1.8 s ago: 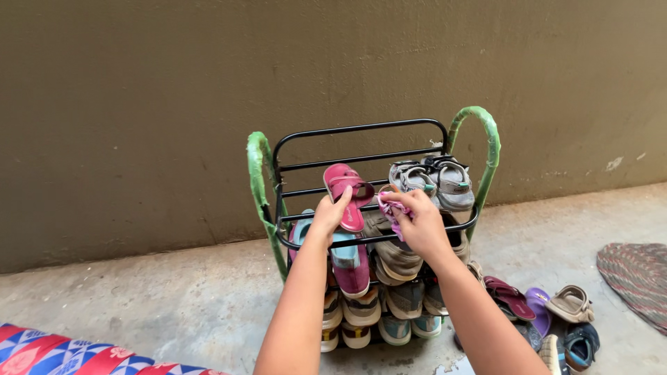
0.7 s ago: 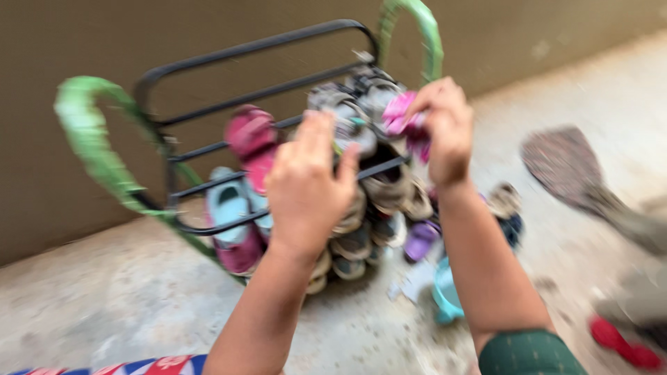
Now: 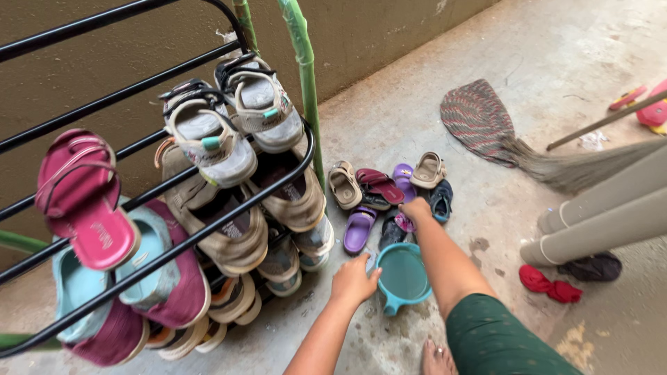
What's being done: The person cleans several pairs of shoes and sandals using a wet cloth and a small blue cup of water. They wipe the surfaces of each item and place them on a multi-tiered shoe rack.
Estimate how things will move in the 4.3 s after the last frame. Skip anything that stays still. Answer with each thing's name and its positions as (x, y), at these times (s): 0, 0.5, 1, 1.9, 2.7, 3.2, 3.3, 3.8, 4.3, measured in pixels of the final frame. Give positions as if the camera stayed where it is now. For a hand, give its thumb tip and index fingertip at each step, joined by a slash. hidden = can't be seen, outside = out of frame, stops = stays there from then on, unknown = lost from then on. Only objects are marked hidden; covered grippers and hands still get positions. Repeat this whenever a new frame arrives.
maroon strappy sandal: (379, 185) (383, 187) (391, 194) outside outside outside outside outside outside
pink-purple cloth: (404, 222) (401, 213) (464, 204) outside (281, 328) (277, 354) outside outside (312, 329)
left hand: (380, 270)/(369, 254) (381, 257)/(365, 235) (326, 245)/(342, 238) (253, 356)/(310, 331) (273, 338)/(318, 307) (333, 342)/(333, 316) (327, 341)/(326, 319) outside/(313, 325) outside/(303, 331)
right hand: (398, 206)/(409, 206) (401, 195)/(403, 198) (444, 185)/(436, 187) outside (286, 347)/(256, 349) (290, 371)/(265, 371) outside outside (309, 322)/(298, 307)

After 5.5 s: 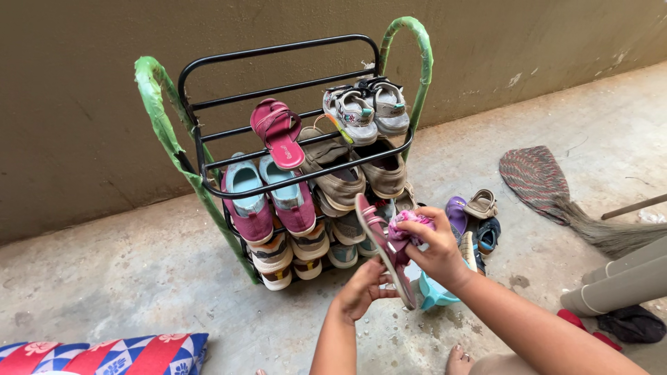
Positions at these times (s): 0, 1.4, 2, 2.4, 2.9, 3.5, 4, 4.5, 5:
maroon strappy sandal: (386, 250) (378, 248) (376, 249) (378, 247) (381, 249) (375, 250) (368, 246) (369, 245) (364, 248)
pink-purple cloth: (410, 228) (393, 240) (395, 249) (391, 247) (408, 241) (395, 251) (394, 247) (391, 250) (392, 256)
left hand: (381, 266)/(394, 253) (393, 272)/(396, 253) (390, 268)/(395, 259) (395, 269)/(398, 259) (398, 279)/(402, 257) (356, 258)/(391, 262) (344, 256)/(385, 257) (346, 256)/(380, 252) (353, 255)/(375, 247)
right hand: (408, 242)/(401, 224) (397, 265)/(386, 242) (397, 264)/(385, 259) (393, 258)/(386, 248) (400, 251)/(396, 234) (394, 268)/(386, 258) (398, 261)/(387, 253) (394, 260)/(383, 251) (386, 263)/(381, 250)

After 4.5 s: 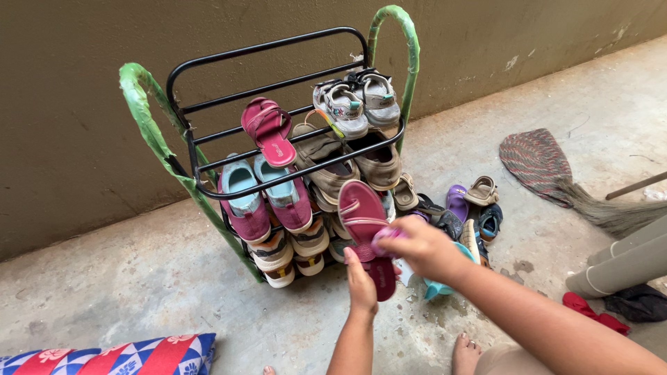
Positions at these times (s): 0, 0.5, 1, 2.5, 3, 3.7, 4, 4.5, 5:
maroon strappy sandal: (367, 237) (361, 241) (363, 240) (349, 230) (363, 233) (364, 236) (378, 242) (386, 245) (378, 248)
pink-purple cloth: (387, 241) (388, 247) (403, 233) (378, 270) (389, 235) (438, 212) (384, 243) (379, 231) (393, 253)
left hand: (344, 249)/(378, 244) (350, 247)/(374, 239) (351, 245)/(383, 242) (329, 258)/(363, 236) (353, 257)/(364, 229) (367, 252)/(376, 234) (384, 264)/(388, 237) (383, 251)/(399, 242) (394, 264)/(389, 241)
right hand: (391, 251)/(379, 243) (383, 254)/(377, 241) (399, 234)/(393, 221) (381, 295)/(375, 277) (387, 248)/(381, 234) (451, 226)/(441, 212) (408, 261)/(382, 249) (397, 250)/(377, 235) (405, 265)/(393, 258)

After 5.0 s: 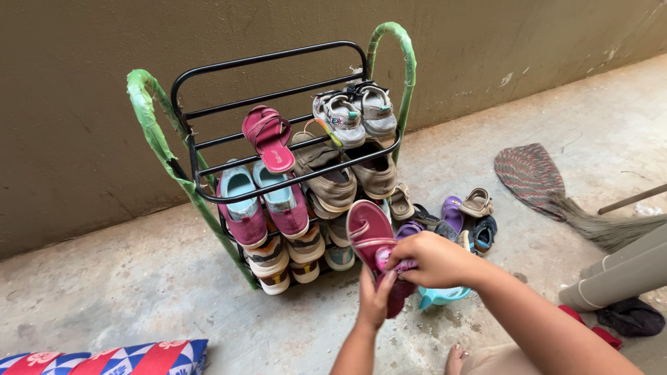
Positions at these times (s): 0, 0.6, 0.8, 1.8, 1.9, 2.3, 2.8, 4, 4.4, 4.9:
maroon strappy sandal: (376, 255) (379, 256) (377, 257) (396, 270) (399, 268) (383, 257) (399, 266) (411, 283) (408, 286) (396, 267)
pink-purple cloth: (391, 259) (414, 226) (414, 219) (388, 243) (386, 237) (409, 235) (414, 211) (417, 242) (421, 248) (437, 214)
left hand: (392, 271)/(387, 249) (378, 261)/(397, 257) (377, 258)/(393, 257) (395, 263)/(404, 269) (397, 261)/(404, 263) (378, 255)/(392, 254) (394, 261)/(407, 261) (407, 285)/(407, 286) (403, 290)/(400, 290) (392, 266)/(396, 267)
right hand: (402, 272)/(391, 264) (419, 226)/(421, 207) (428, 223)/(431, 192) (396, 253)/(384, 245) (391, 249)/(382, 240) (399, 234)/(406, 230) (408, 215)/(404, 203) (424, 251)/(411, 243) (419, 257)/(410, 243) (425, 214)/(434, 204)

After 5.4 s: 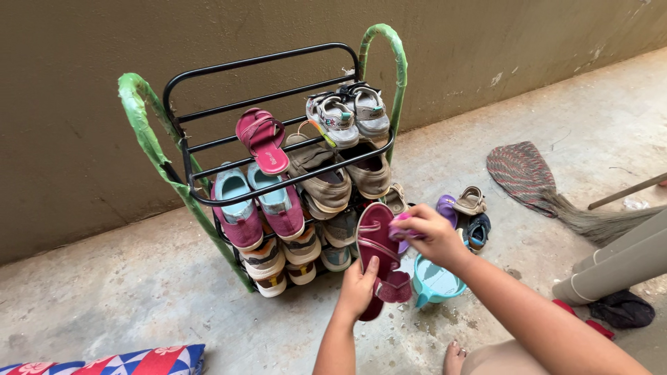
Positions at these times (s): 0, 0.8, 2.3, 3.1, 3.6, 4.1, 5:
maroon strappy sandal: (378, 258) (386, 262) (368, 250) (368, 253) (375, 263) (368, 259) (385, 254)
pink-purple cloth: (404, 228) (387, 226) (380, 236) (389, 236) (407, 236) (391, 240) (389, 224)
left hand: (375, 258)/(384, 259) (382, 258)/(378, 257) (365, 252)/(367, 252) (361, 251)/(375, 247) (361, 250)/(387, 250) (358, 247)/(382, 251) (382, 255)/(379, 255)
right hand: (398, 236)/(391, 224) (384, 238)/(380, 224) (375, 249)/(372, 237) (381, 245)/(379, 232) (403, 239)/(405, 231) (387, 255)/(383, 245) (394, 232)/(384, 225)

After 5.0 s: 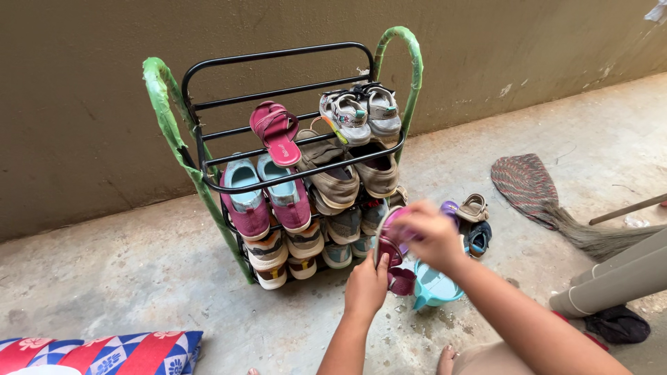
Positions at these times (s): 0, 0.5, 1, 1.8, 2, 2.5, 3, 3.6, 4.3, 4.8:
maroon strappy sandal: (275, 132) (275, 132) (275, 132) (260, 127) (270, 128) (266, 133) stops
maroon strappy sandal: (392, 253) (331, 217) (328, 89) (309, 120) (308, 119) (324, 124) stops
pink-purple cloth: (397, 224) (409, 228) (362, 166) (329, 170) (333, 174) (362, 165) (434, 209) (445, 215) (460, 223) (474, 222)
purple sandal: hidden (396, 231) (396, 231) (396, 231) (396, 231) (396, 231) (396, 231) (410, 237) (434, 215) (413, 227)
left hand: (388, 255)/(384, 255) (322, 216)/(340, 208) (303, 103)/(294, 101) (245, 135)/(230, 113) (260, 142)/(247, 119) (327, 125)/(319, 93) (398, 223)/(396, 208) (413, 257)/(407, 244) (411, 237)/(411, 239) (393, 224)/(409, 218)
right hand: (402, 232)/(393, 224) (393, 231)/(398, 221) (356, 132)/(349, 138) (325, 136)/(321, 146) (320, 141)/(320, 155) (340, 147)/(347, 151) (419, 198)/(423, 197) (411, 241)/(421, 237) (444, 209)/(443, 208) (452, 232)/(466, 214)

